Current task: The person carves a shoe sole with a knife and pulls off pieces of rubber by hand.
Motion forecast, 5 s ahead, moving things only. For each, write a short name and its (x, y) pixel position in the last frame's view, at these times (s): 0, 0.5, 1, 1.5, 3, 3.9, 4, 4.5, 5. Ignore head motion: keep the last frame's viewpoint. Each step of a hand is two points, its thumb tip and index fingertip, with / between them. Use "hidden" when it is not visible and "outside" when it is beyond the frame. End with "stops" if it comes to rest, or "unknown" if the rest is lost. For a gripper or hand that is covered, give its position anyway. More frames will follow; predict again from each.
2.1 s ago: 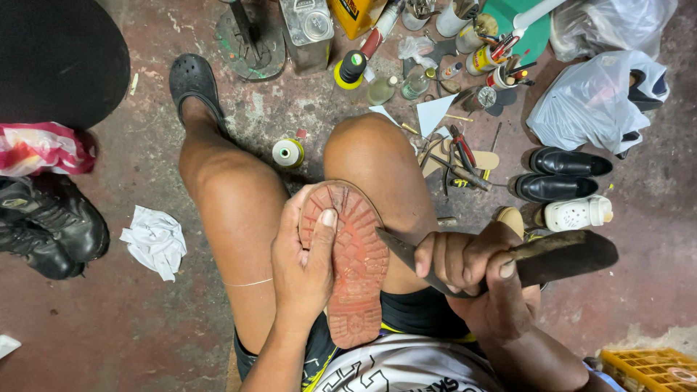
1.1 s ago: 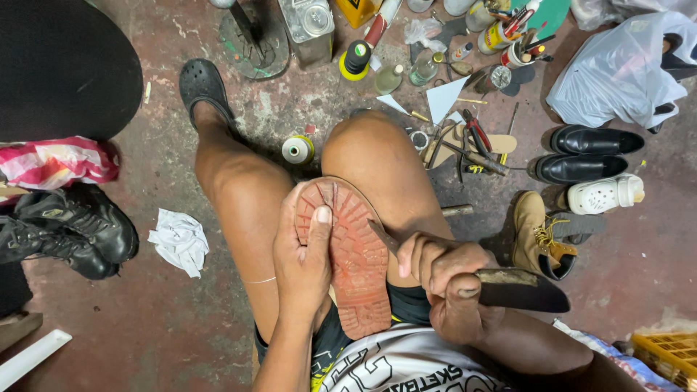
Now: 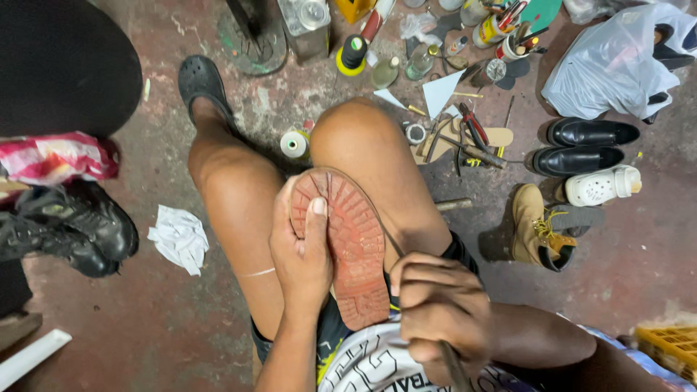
long curved knife with black handle: (430, 316) (399, 315) (400, 307) (386, 304) (506, 197) (478, 230) (478, 242) (471, 252) (451, 287)
left hand: (320, 203)/(307, 177) (322, 203)/(310, 177) (324, 204)/(310, 179) (328, 207)/(312, 181) (353, 209)/(296, 171) (330, 196)/(297, 169) stops
right hand: (415, 350)/(413, 335) (366, 347)/(376, 316) (366, 354)/(377, 319) (349, 351)/(365, 312) (525, 178)/(490, 209) (477, 234)/(449, 241) (478, 245)/(448, 248) (468, 259)/(442, 252) (445, 291)/(423, 281)

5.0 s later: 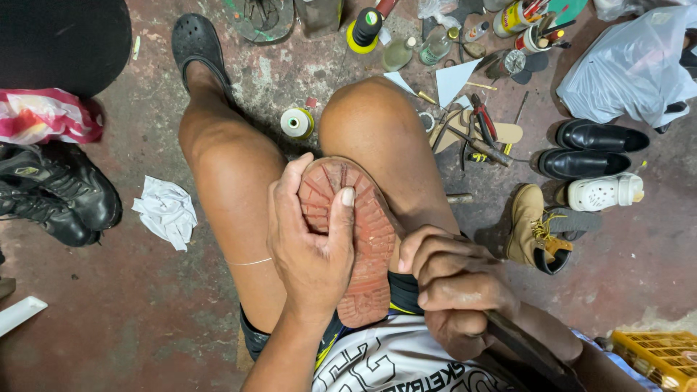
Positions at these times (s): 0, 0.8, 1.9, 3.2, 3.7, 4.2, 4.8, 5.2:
long curved knife with black handle: (468, 305) (496, 285) (482, 287) (493, 298) (481, 271) (464, 273) (488, 238) (489, 266)
left hand: (341, 190)/(305, 157) (342, 191)/(305, 159) (342, 191)/(305, 158) (340, 190)/(304, 156) (327, 189)/(305, 155) (307, 191)/(308, 159) (314, 191)/(301, 157) (359, 207)/(319, 163)
right hand: (463, 310)/(436, 294) (509, 298)/(466, 286) (487, 299)/(440, 296) (514, 328)/(457, 303) (494, 284)/(449, 289) (476, 284)/(430, 281) (500, 241)/(456, 254) (504, 278)/(456, 285)

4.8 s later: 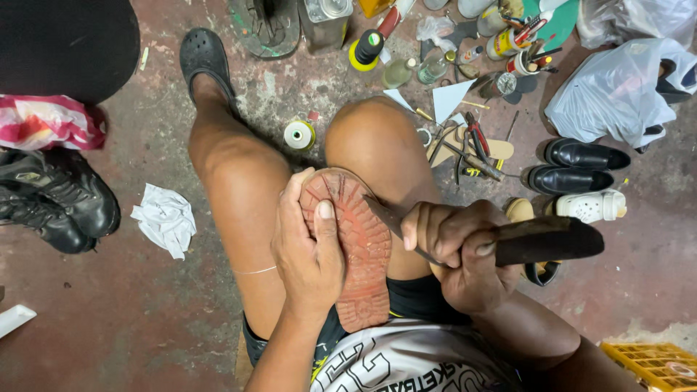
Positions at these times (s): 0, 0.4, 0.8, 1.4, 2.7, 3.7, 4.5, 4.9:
long curved knife with black handle: (481, 244) (483, 271) (447, 333) (421, 321) (371, 310) (535, 220) (493, 259) (477, 239)
left hand: (319, 202)/(306, 170) (361, 217)/(323, 176) (365, 216)/(325, 178) (356, 214)/(314, 178) (353, 217)/(313, 180) (356, 214)/(314, 177) stops
right hand: (493, 246)/(453, 260) (497, 280)/(454, 290) (430, 376)/(413, 337) (386, 349)/(393, 323) (327, 348)/(351, 314) (531, 220)/(487, 242) (502, 260)/(460, 265) (471, 233)/(448, 247)

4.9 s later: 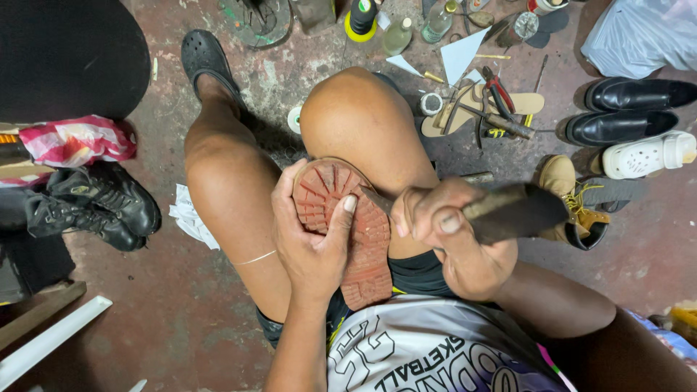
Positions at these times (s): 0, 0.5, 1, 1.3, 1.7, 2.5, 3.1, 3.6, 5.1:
long curved knife with black handle: (457, 220) (449, 219) (526, 202) (496, 217) (458, 241) (490, 236) (481, 231) (477, 251) (449, 210)
left hand: (348, 197)/(299, 164) (346, 198)/(295, 165) (344, 197)/(298, 163) (346, 197)/(300, 162) (346, 196)/(299, 161) (351, 203)/(314, 167) (353, 204)/(315, 166) (323, 195)/(315, 164) (332, 196)/(313, 169)
right hand: (447, 215)/(430, 230) (426, 223)/(417, 230) (575, 203)/(496, 228) (519, 218)/(469, 240) (454, 247)/(435, 255) (493, 250)/(463, 268) (482, 245)/(454, 259) (460, 251)/(446, 270) (428, 203)/(428, 214)

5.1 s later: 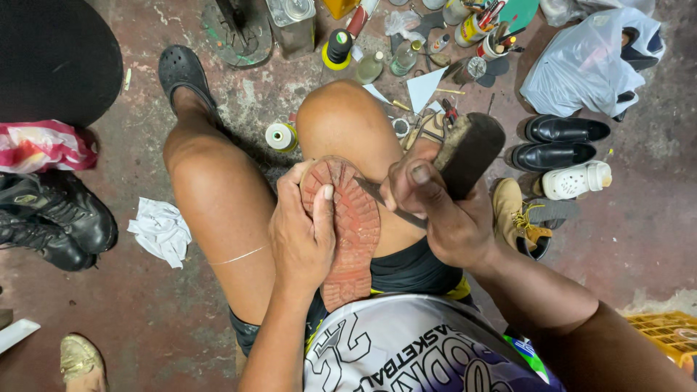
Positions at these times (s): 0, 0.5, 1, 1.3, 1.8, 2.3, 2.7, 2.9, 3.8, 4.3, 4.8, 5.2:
shoe with red-brown rubber sole: (346, 232) (346, 230) (346, 231) (346, 232) (345, 233) (340, 220) (339, 213) (339, 212) (343, 212) (339, 218) (348, 222) (348, 220)
long curved knife with black handle: (438, 185) (435, 190) (430, 188) (426, 185) (430, 227) (378, 276) (373, 270) (369, 268) (343, 280) (381, 270) (482, 172) (470, 190)
right hand: (422, 177)/(418, 193) (415, 173)/(413, 196) (406, 170)/(403, 197) (398, 162)/(395, 190) (423, 240)/(414, 242) (349, 311)/(356, 278) (337, 303)/(349, 271) (335, 300)/(346, 270) (317, 293)/(331, 281) (371, 287)/(366, 274) (486, 156)/(457, 185) (469, 190)/(441, 204)

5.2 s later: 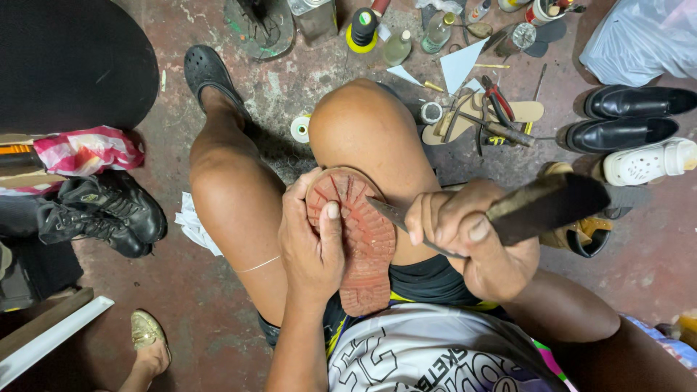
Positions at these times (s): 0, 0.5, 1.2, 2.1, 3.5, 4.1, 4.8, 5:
shoe with red-brown rubber sole: (358, 240) (360, 240) (351, 255) (354, 256) (352, 258) (355, 261) (356, 266) (360, 263)
long curved knife with black handle: (485, 224) (462, 231) (496, 244) (505, 260) (478, 237) (472, 247) (494, 239) (476, 268)
left hand: (328, 202)/(314, 173) (340, 203)/(322, 172) (363, 229)/(337, 188) (366, 224)/(342, 195) (351, 219)/(335, 182) (352, 219)/(336, 191) (352, 222)/(335, 196) (357, 218)/(340, 193)
right hand: (482, 228)/(453, 235) (432, 239)/(427, 245) (488, 235)/(467, 249) (505, 263)/(478, 277) (485, 238)/(461, 257) (474, 230)/(459, 243) (499, 243)/(465, 246) (488, 281)/(454, 272)

